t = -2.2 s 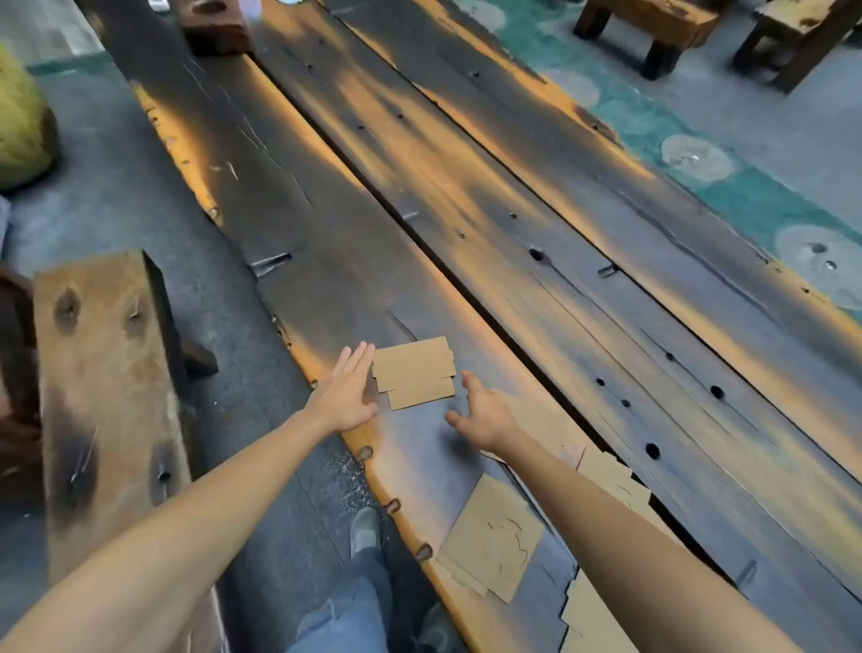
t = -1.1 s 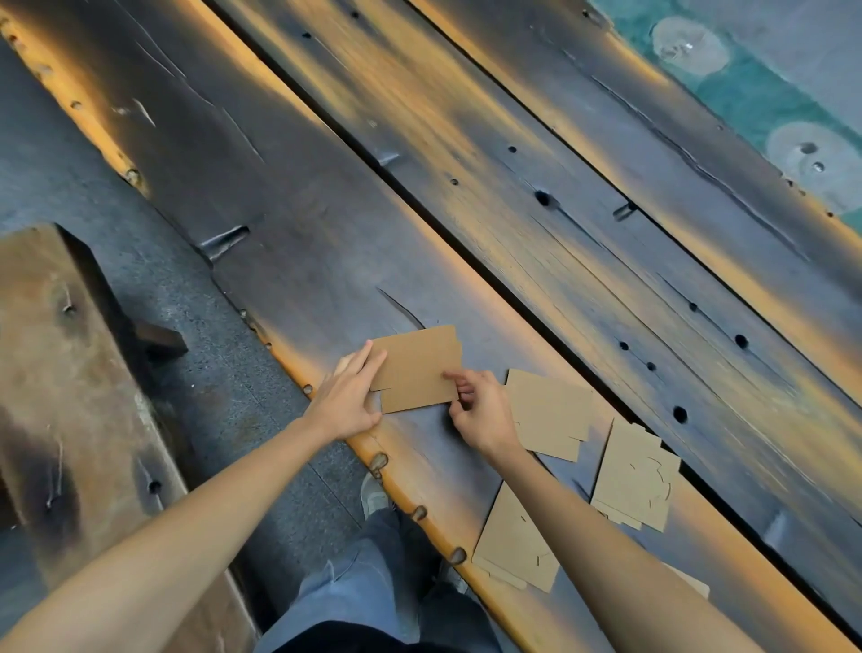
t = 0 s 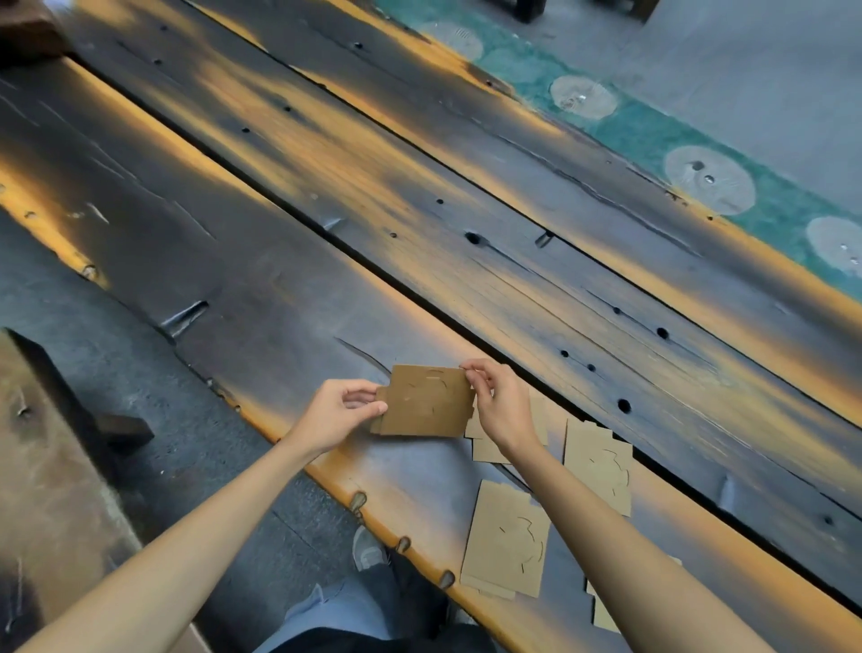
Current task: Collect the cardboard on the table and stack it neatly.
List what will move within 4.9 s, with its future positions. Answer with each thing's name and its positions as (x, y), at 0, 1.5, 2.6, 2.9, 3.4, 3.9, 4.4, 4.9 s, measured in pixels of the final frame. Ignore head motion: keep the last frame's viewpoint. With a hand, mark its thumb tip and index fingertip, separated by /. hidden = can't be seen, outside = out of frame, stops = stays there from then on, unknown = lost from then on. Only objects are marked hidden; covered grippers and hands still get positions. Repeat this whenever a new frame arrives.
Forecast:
brown die-cut cardboard piece: (424, 401) (421, 424) hidden hidden hidden hidden hidden hidden
brown die-cut cardboard piece: (505, 431) (518, 413) (462, 420) (466, 421) (474, 444) (467, 457) (436, 451) (425, 465)
left hand: (383, 412)/(388, 398) (385, 426)/(390, 415) (429, 430)/(439, 413) (428, 422)/(437, 412) (434, 441)/(445, 439) (434, 480)/(437, 454) (404, 478)/(406, 452) (395, 492)/(394, 464)
right hand: (475, 371)/(460, 369) (544, 418)/(533, 406) (468, 481)/(449, 453) (470, 490)/(451, 462) (483, 505)/(468, 479) (477, 516)/(458, 485) (490, 575)/(527, 478) (520, 550)/(544, 499)

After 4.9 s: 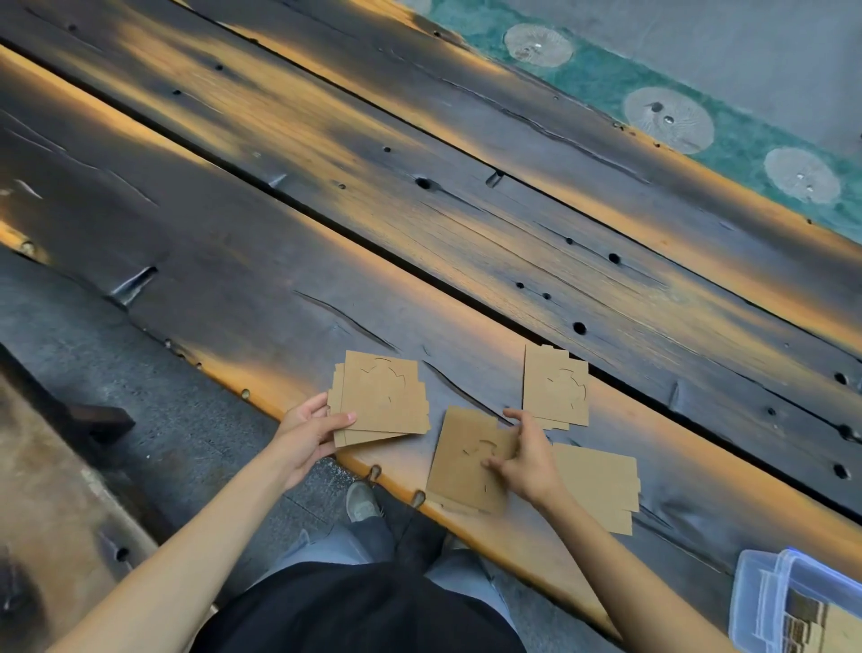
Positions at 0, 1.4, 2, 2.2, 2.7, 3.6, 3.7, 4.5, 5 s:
brown die-cut cardboard piece: (471, 460) (473, 422) (474, 402) (482, 400) (505, 406) hidden hidden hidden hidden
brown die-cut cardboard piece: (555, 386) (555, 386) (553, 385) (554, 387) (583, 385) (553, 441) (556, 444) (501, 430) (509, 435)
brown die-cut cardboard piece: (597, 489) (597, 489) (597, 489) (597, 489) (597, 489) (597, 489) (597, 489) (585, 487) (589, 409)
left hand: (356, 420)/(354, 397) (434, 438)/(433, 409) (439, 424)/(433, 397) (448, 421)/(441, 395) (471, 423)/(460, 397) (522, 463)/(514, 433) (526, 465)/(516, 433) (479, 457)/(470, 432) (491, 461)/(480, 435)
right hand: (483, 463)/(504, 416) (528, 378)/(527, 373) (535, 405)/(593, 389) (550, 400)/(590, 387) (605, 370)/(602, 348) (556, 422)/(559, 394) (558, 423)/(561, 396) (594, 527)/(591, 441) (619, 429)/(603, 407)

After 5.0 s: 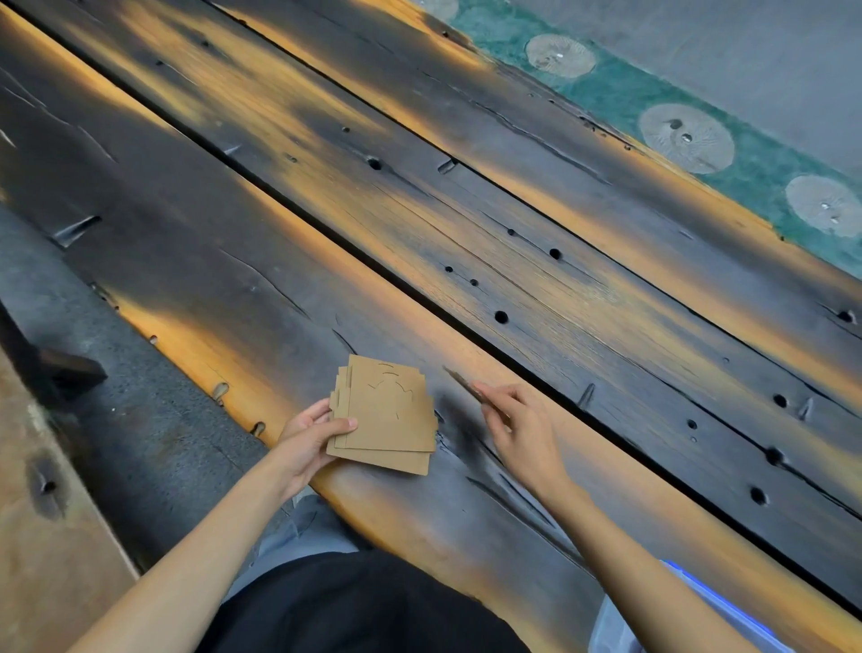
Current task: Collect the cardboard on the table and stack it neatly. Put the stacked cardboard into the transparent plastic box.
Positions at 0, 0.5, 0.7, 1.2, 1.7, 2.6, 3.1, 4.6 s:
brown die-cut cardboard piece: (466, 386) (413, 390) (418, 395) (413, 396) (428, 409) (440, 508) (456, 562) outside
left hand: (356, 425)/(358, 401) (382, 421)/(386, 396) (385, 425)/(391, 397) (385, 427)/(389, 399) (393, 438)/(398, 407) (394, 535)/(413, 494) (404, 566)/(423, 545) outside
right hand: (487, 409)/(475, 385) (420, 429)/(398, 399) (417, 439)/(396, 405) (404, 435)/(399, 408) (469, 428)/(479, 408) (469, 561)/(500, 524) (482, 627)/(518, 591) outside

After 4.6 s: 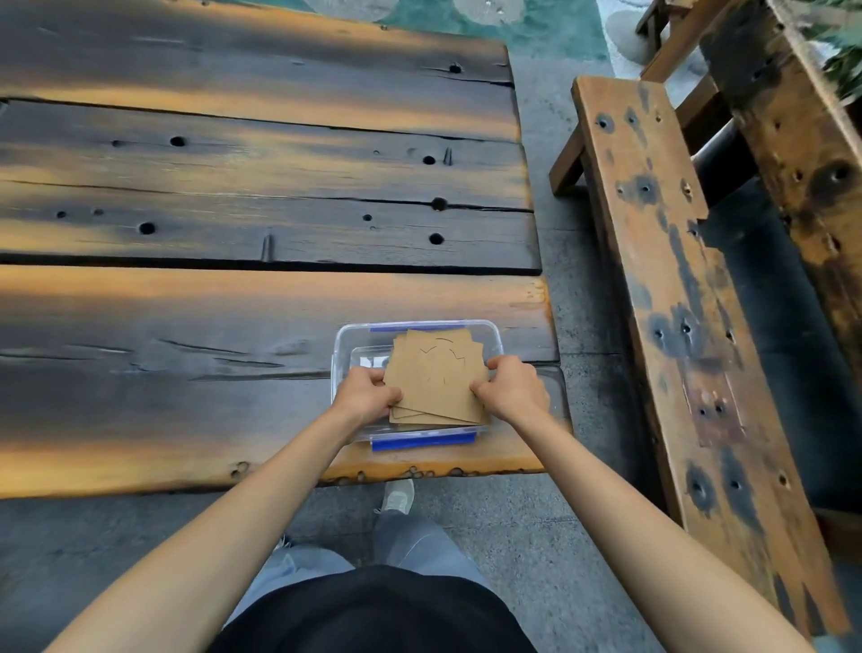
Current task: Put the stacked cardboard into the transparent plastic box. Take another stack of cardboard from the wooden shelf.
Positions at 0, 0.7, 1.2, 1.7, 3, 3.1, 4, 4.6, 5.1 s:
left hand: (396, 396)/(401, 391) (385, 389)/(376, 387) (232, 431)/(180, 378) outside unknown
right hand: (479, 381)/(484, 373) (458, 356)/(471, 365) (278, 400)/(282, 333) outside/(4, 548) unknown

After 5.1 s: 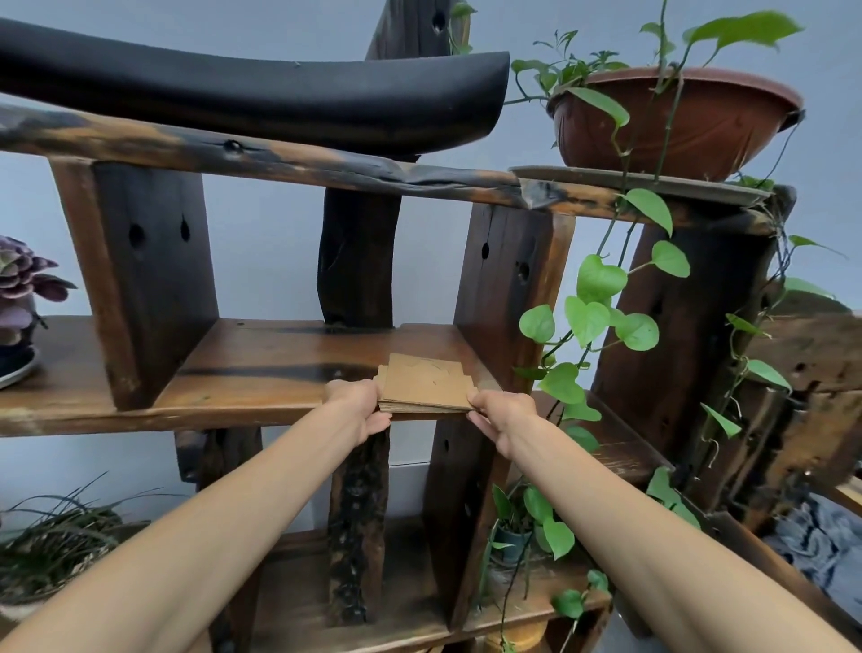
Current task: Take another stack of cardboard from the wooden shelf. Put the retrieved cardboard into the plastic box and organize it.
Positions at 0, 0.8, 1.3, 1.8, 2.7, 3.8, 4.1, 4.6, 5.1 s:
stack of brown cardboard: (426, 384) (485, 436) (586, 557) outside hidden hidden hidden hidden hidden
left hand: (379, 396)/(373, 392) (430, 450)/(432, 438) (517, 557)/(522, 544) outside unknown
right hand: (467, 401)/(474, 398) (536, 464)/(541, 464) (645, 611)/(655, 612) outside unknown

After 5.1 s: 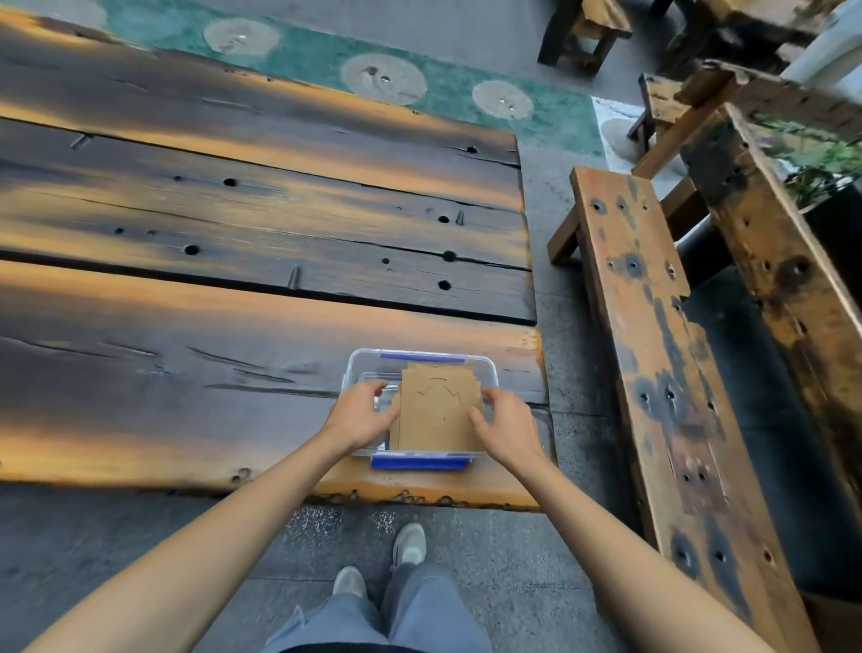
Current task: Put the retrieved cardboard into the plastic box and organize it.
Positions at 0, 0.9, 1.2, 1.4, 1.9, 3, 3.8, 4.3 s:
left hand: (396, 407)/(384, 384) (430, 385)/(409, 369) (431, 383)/(410, 376) (424, 381)/(404, 376) (427, 376)/(408, 414) (439, 400)/(405, 426) (439, 405)/(396, 424) (437, 391)/(391, 415)
right hand: (469, 409)/(480, 390) (444, 381)/(454, 364) (435, 381)/(453, 372) (436, 383)/(456, 379) (417, 393)/(424, 363) (430, 420)/(410, 381) (436, 420)/(408, 384) (425, 404)/(402, 382)

